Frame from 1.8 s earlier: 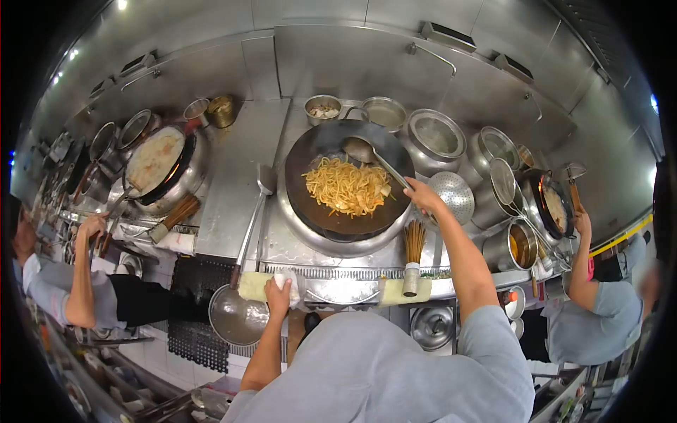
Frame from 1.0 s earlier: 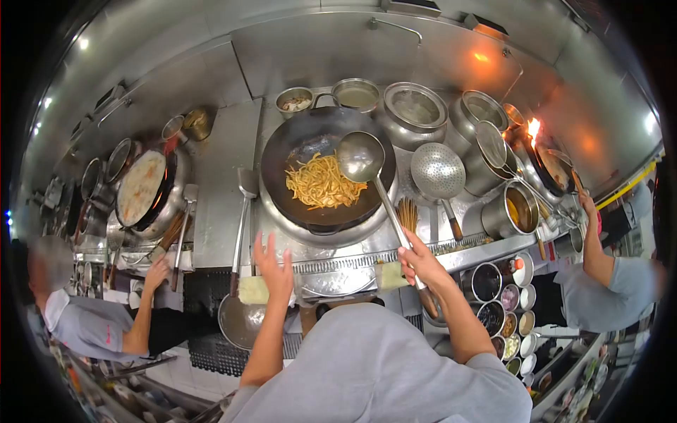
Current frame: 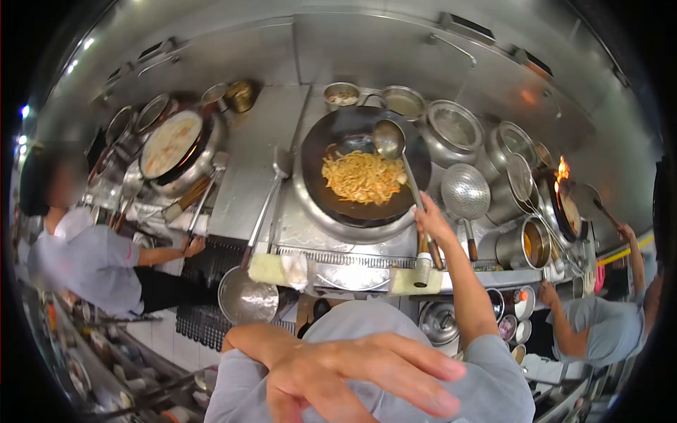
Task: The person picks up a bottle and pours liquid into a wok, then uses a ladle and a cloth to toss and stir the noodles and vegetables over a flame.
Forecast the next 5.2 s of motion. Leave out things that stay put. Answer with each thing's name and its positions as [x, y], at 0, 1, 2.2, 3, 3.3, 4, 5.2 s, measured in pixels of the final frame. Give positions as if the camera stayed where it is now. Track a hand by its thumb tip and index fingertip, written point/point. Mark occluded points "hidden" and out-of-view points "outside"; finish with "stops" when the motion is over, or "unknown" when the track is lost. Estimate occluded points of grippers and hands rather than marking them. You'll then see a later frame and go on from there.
large black wok with noodles: [366, 166] [366, 166] [366, 167] [357, 193] [361, 178] [361, 167] [360, 173]
long steel ladle: [406, 169] [416, 189] [400, 211] [401, 201] [396, 220] [418, 207] [433, 205]
white cloth: [295, 270] [295, 267] [346, 222] [337, 265] [344, 230] [348, 222] [344, 232]
left hand: outside [298, 263]/[285, 261] [348, 205]/[351, 207] [339, 255]/[337, 241] [342, 223]/[344, 221] [350, 207]/[352, 207] [344, 218]/[347, 217]
right hand: [414, 209]/[419, 190] [416, 219]/[426, 200] [433, 243]/[423, 220] [424, 240]/[425, 214] [430, 253]/[424, 228] [436, 256]/[441, 243] [457, 246]/[457, 222]

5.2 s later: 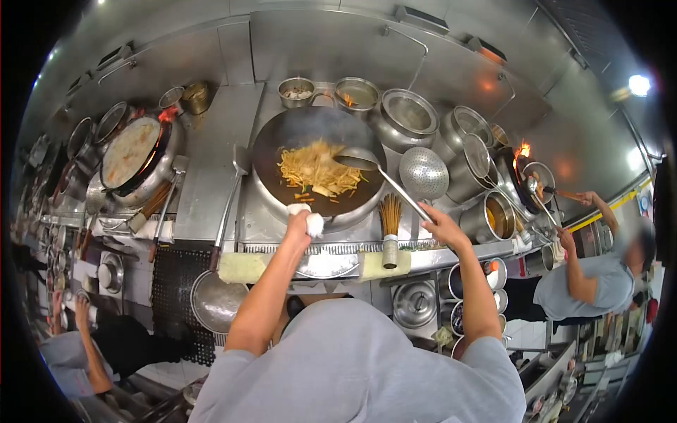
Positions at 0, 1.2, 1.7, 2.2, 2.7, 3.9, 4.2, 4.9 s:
large black wok with noodles: [319, 162] [326, 159] [326, 166] [326, 166] [326, 166] [326, 166] [324, 158] [320, 176]
long steel ladle: [394, 185] [375, 180] [438, 142] [438, 147] [443, 204] [345, 147] [367, 184] [372, 188]
white cloth: [309, 220] [312, 213] [250, 305] [257, 264] [264, 260] [302, 226] [317, 213] [313, 254]
left hand: [308, 206]/[310, 205] [310, 197]/[314, 198] [242, 297]/[247, 291] [259, 273]/[248, 255] [260, 266]/[255, 247] [281, 210]/[304, 208] [311, 196]/[317, 198] [314, 244]/[308, 233]
right hand: [422, 221]/[419, 199] [383, 221]/[391, 198] [430, 173]/[435, 165] [445, 155]/[445, 158] [443, 220]/[442, 222] [365, 172]/[368, 164] [411, 202]/[398, 185] [399, 224]/[397, 202]

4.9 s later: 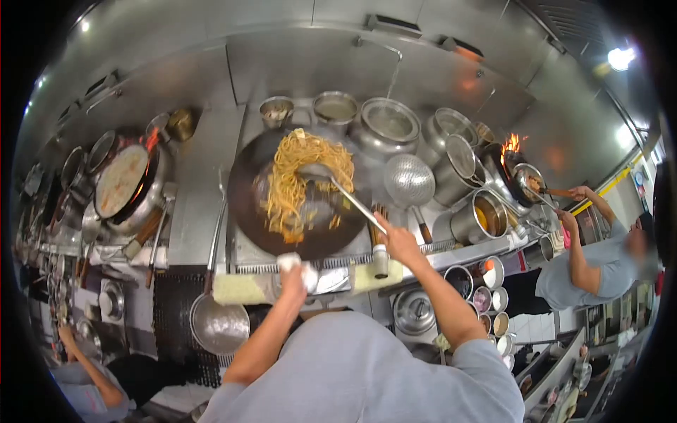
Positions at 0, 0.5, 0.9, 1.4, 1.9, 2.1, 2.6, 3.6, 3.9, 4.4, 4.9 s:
large black wok with noodles: [300, 194] [301, 173] [302, 185] [304, 183] [304, 175] [305, 173] [300, 196] [315, 191] [332, 191] [335, 188] [318, 193]
long steel ladle: [352, 201] [340, 215] [357, 195] [339, 215] [377, 206] [361, 215] [351, 203] [341, 261] [335, 263] [335, 263] [339, 248]
white cloth: [301, 271] [302, 229] [305, 260] [308, 240] [303, 232] [305, 230] [303, 275] [304, 268] [303, 269] [300, 270] [293, 274]
left hand: [301, 261]/[295, 251] [300, 214]/[301, 213] [307, 250]/[306, 242] [304, 228]/[303, 225] [302, 218]/[305, 218] [304, 215]/[305, 214] [300, 258]/[300, 249] [305, 257]/[304, 255] [308, 257]/[309, 256] [303, 256]/[303, 255] [296, 262]/[297, 263]
right hand: [382, 234]/[378, 212] [371, 244]/[374, 233] [386, 224]/[381, 203] [374, 237]/[365, 217] [401, 243]/[403, 222] [390, 248]/[391, 236] [373, 242]/[373, 223] [357, 280]/[345, 287] [371, 284]/[373, 283] [359, 292]/[360, 287] [353, 251]/[342, 251]

